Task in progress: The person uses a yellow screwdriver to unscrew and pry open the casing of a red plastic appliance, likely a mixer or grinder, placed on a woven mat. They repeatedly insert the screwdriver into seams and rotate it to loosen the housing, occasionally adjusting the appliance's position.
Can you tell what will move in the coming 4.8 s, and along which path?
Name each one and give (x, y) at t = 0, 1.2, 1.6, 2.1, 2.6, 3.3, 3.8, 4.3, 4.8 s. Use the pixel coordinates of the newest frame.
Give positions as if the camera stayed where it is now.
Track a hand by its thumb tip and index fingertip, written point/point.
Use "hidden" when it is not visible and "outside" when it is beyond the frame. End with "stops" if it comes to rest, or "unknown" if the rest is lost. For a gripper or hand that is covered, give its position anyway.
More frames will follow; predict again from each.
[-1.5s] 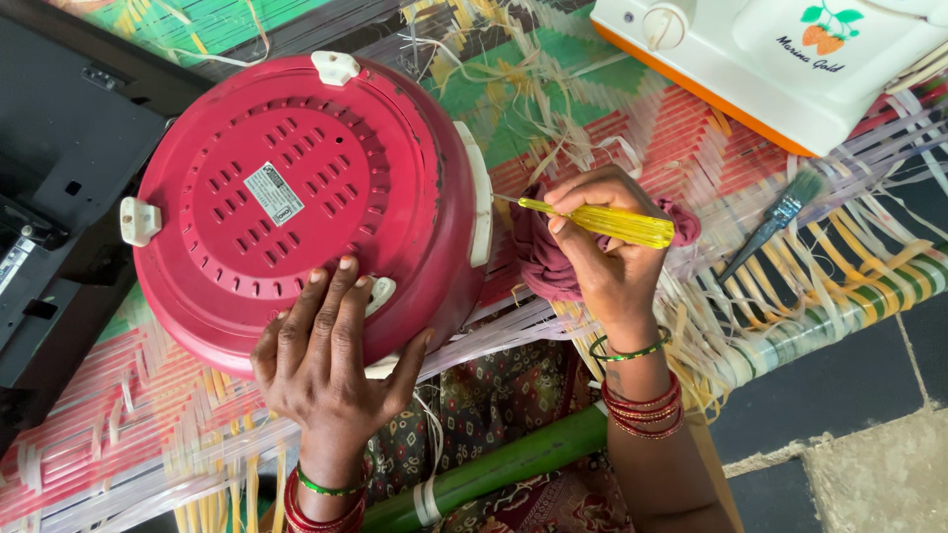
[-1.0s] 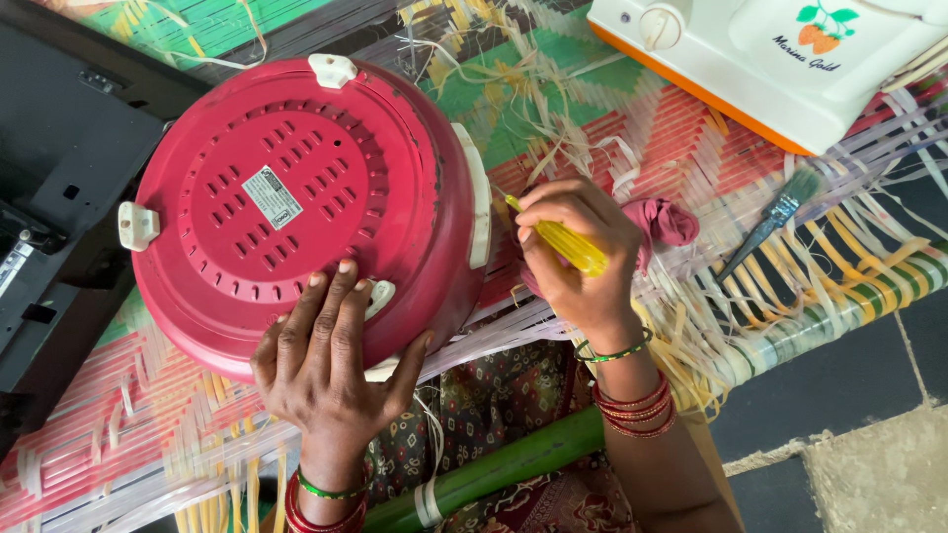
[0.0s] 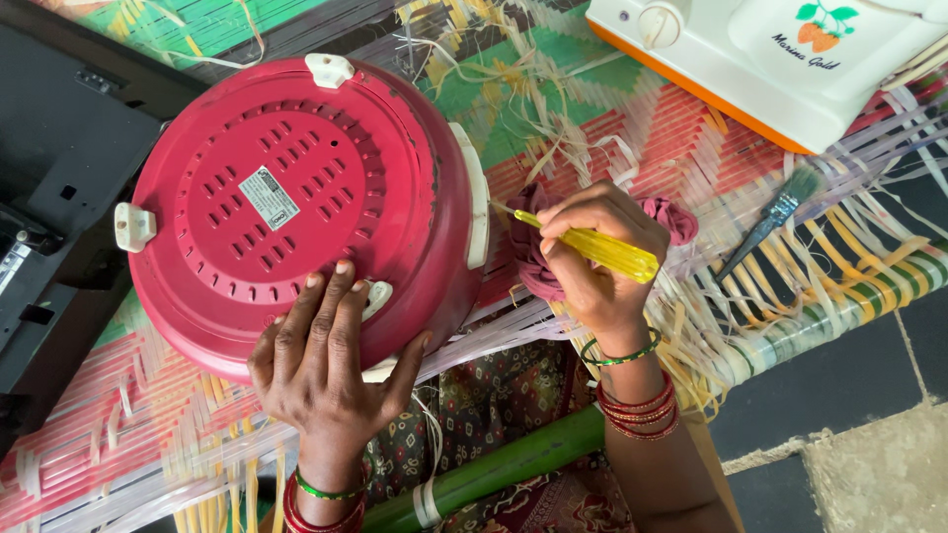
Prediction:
yellow screwdriver: (584, 240) (590, 226) (585, 232) (580, 238) (578, 249) (575, 240) (598, 243) (561, 269) (564, 259)
right hand: (548, 231)/(553, 230) (551, 220)/(559, 213) (544, 223)/(553, 222) (542, 226)/(548, 229) (553, 239)/(550, 239) (551, 231)/(547, 231) (571, 230)/(567, 229) (540, 259)/(539, 253) (541, 247)/(540, 244)

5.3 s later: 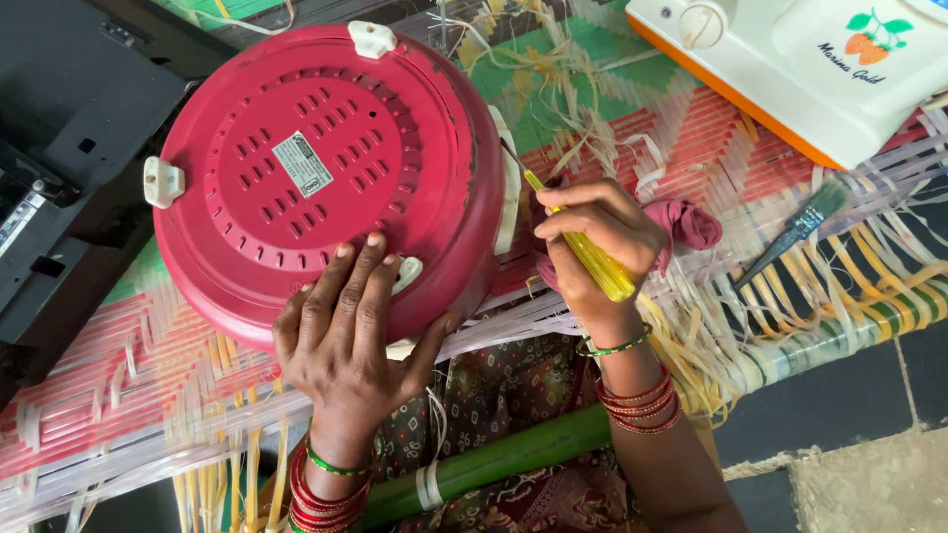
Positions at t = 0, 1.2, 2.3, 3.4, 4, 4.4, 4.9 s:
yellow screwdriver: (575, 234) (600, 225) (600, 213) (575, 186) (647, 180) (607, 185) (649, 190)
right hand: (557, 222)/(550, 220) (578, 227)/(580, 224) (578, 217)/(581, 215) (548, 190)/(550, 182) (641, 194)/(646, 178) (594, 200)/(586, 204) (656, 200)/(658, 186)

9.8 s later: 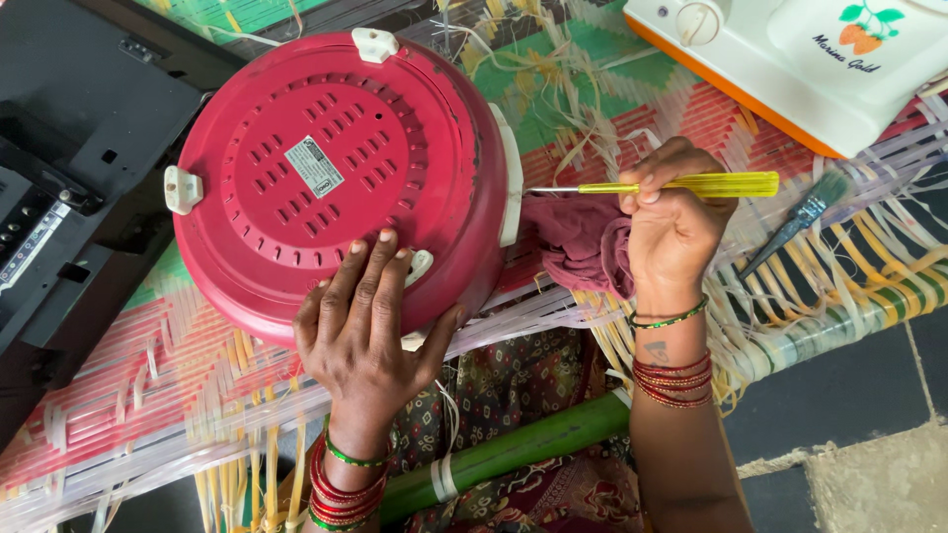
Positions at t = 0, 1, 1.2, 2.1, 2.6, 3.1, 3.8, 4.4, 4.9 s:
yellow screwdriver: (655, 187) (640, 188) (634, 192) (644, 189) (639, 198) (633, 198) (623, 223) (627, 206) (620, 187)
right hand: (652, 192)/(656, 185) (635, 196)/(634, 189) (631, 197)/(630, 192) (642, 197)/(639, 190) (641, 204)/(636, 197) (621, 201)/(619, 195) (601, 205)/(594, 207) (619, 194)/(606, 193) (615, 164)/(599, 172)

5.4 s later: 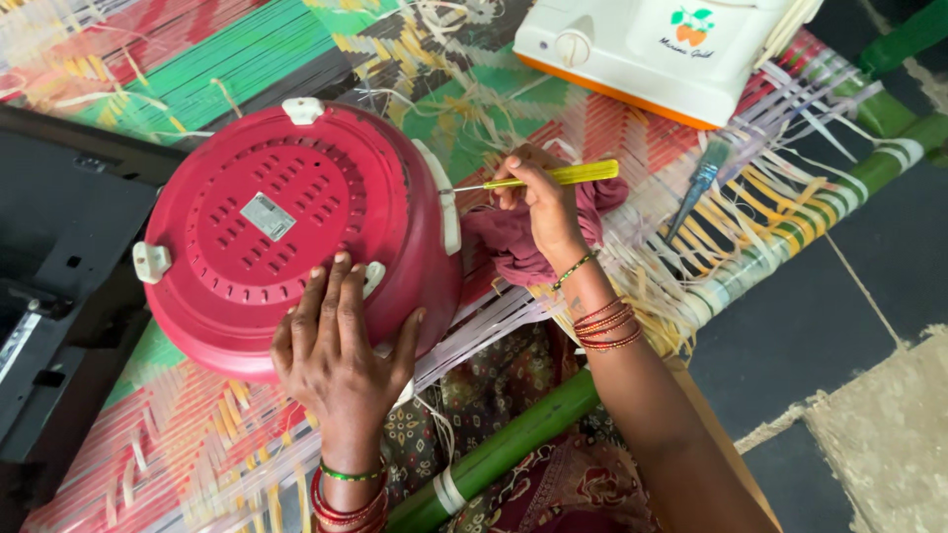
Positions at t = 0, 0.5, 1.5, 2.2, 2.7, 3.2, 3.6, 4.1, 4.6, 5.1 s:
yellow screwdriver: (535, 179) (532, 179) (484, 229) (492, 225) (489, 231) (485, 231) (485, 233) (501, 217) (505, 196) (504, 197)
right hand: (516, 160)/(505, 177) (518, 159)/(508, 177) (454, 205)/(462, 209) (456, 199)/(469, 204) (453, 205)/(463, 207) (448, 207)/(456, 207) (444, 215)/(454, 208) (461, 197)/(466, 175) (466, 183)/(468, 165) (476, 181)/(464, 181)

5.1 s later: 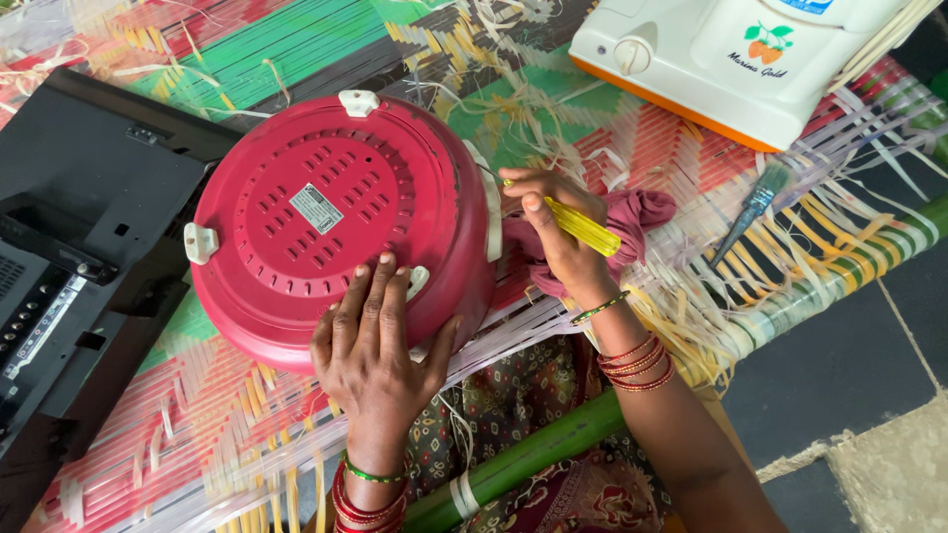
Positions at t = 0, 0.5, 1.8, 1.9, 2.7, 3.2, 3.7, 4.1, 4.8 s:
yellow screwdriver: (552, 210) (573, 223) (589, 217) (596, 214) (592, 216) (600, 210) (588, 214) stops
right hand: (526, 192)/(512, 189) (548, 192)/(525, 199) (572, 190)/(549, 216) (578, 186)/(555, 215) (567, 185)/(544, 212) (587, 180)/(566, 212) (572, 182)/(550, 213) (569, 188)/(556, 223) (575, 183)/(555, 215)

